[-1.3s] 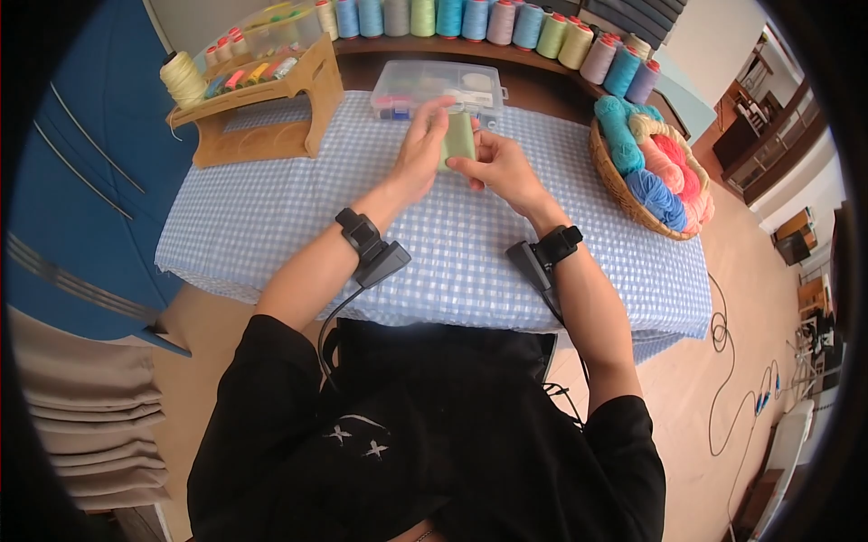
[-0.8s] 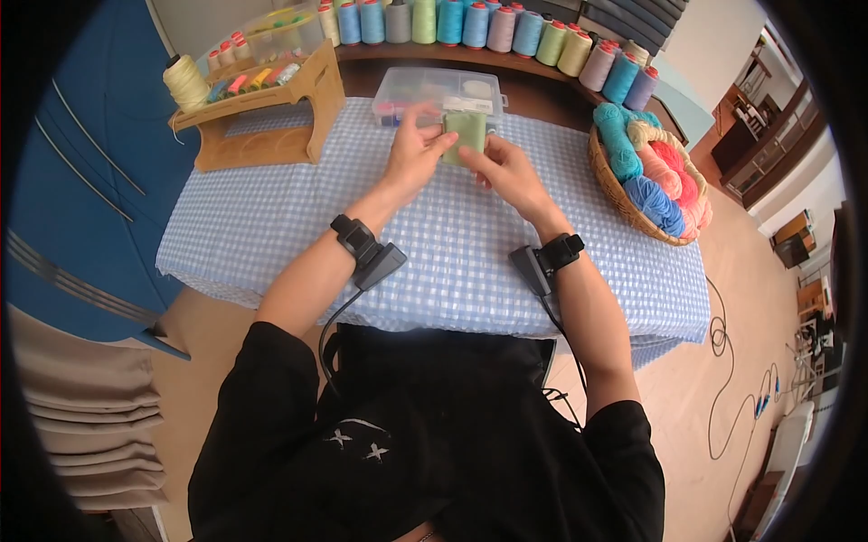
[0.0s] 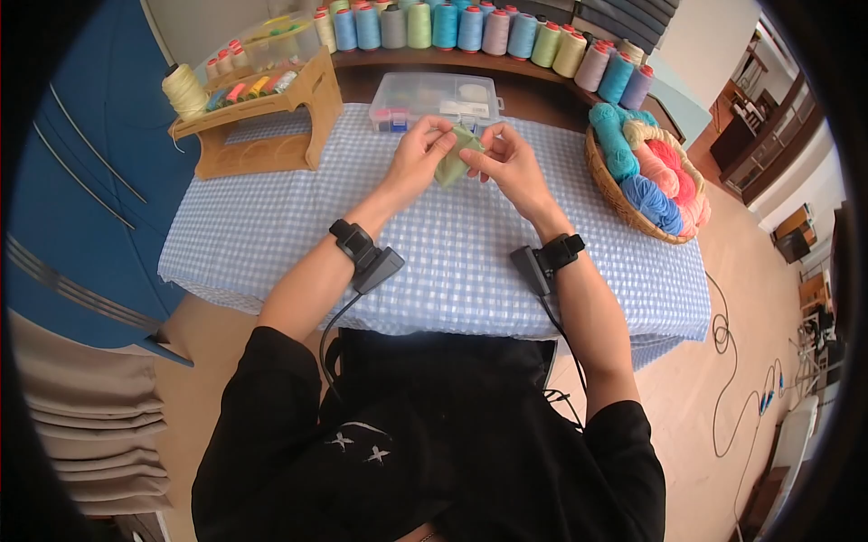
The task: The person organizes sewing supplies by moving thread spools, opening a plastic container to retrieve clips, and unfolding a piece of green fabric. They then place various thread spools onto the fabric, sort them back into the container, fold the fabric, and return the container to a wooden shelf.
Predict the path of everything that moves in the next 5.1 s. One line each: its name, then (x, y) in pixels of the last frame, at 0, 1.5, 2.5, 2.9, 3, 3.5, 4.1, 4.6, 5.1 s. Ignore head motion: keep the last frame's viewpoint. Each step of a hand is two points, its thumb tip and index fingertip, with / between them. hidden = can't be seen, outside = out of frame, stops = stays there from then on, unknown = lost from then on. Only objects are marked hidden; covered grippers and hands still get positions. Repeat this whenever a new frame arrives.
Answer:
folded green fabric: (457, 156) (465, 170) (467, 151) (466, 156) (465, 154) (478, 150) (472, 165) (447, 84) (431, 87)
clear plastic container with blue latches: (435, 102) (435, 102) (435, 102) (435, 102) (435, 102) (435, 102) (439, 91) (434, 81) (424, 82)
left hand: (451, 134)/(451, 130) (458, 150)/(466, 145) (459, 146)/(464, 128) (445, 130)/(452, 132) (437, 121)/(443, 121) (428, 128)/(449, 96) (421, 112)/(447, 96) (420, 25)/(431, 17) (417, 45)/(420, 43)
right hand: (464, 151)/(481, 155) (476, 140)/(470, 152) (481, 137)/(479, 142) (482, 137)/(479, 141) (479, 131)/(476, 136) (485, 130)/(486, 136) (475, 145)/(471, 142) (465, 78)/(465, 79) (439, 90)/(445, 90)

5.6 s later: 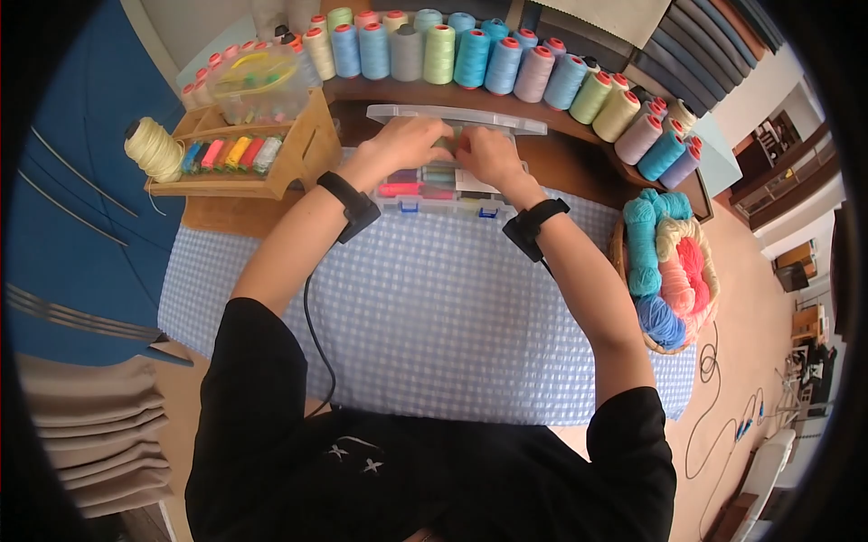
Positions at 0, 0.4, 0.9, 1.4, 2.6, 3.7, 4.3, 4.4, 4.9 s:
left hand: (443, 157)/(446, 140) (437, 158)/(447, 142) (437, 151)/(450, 139) (437, 153)/(450, 142) (449, 187)/(462, 170) (411, 201)/(435, 156) (401, 197)/(426, 165) (400, 197)/(426, 165) (393, 175)/(381, 149)
right hand: (460, 152)/(462, 147) (454, 151)/(462, 140) (452, 149)/(459, 137) (463, 151)/(470, 145) (510, 167)/(511, 166) (478, 205)/(471, 186) (488, 204)/(479, 188) (488, 204)/(479, 187) (509, 183)/(521, 165)

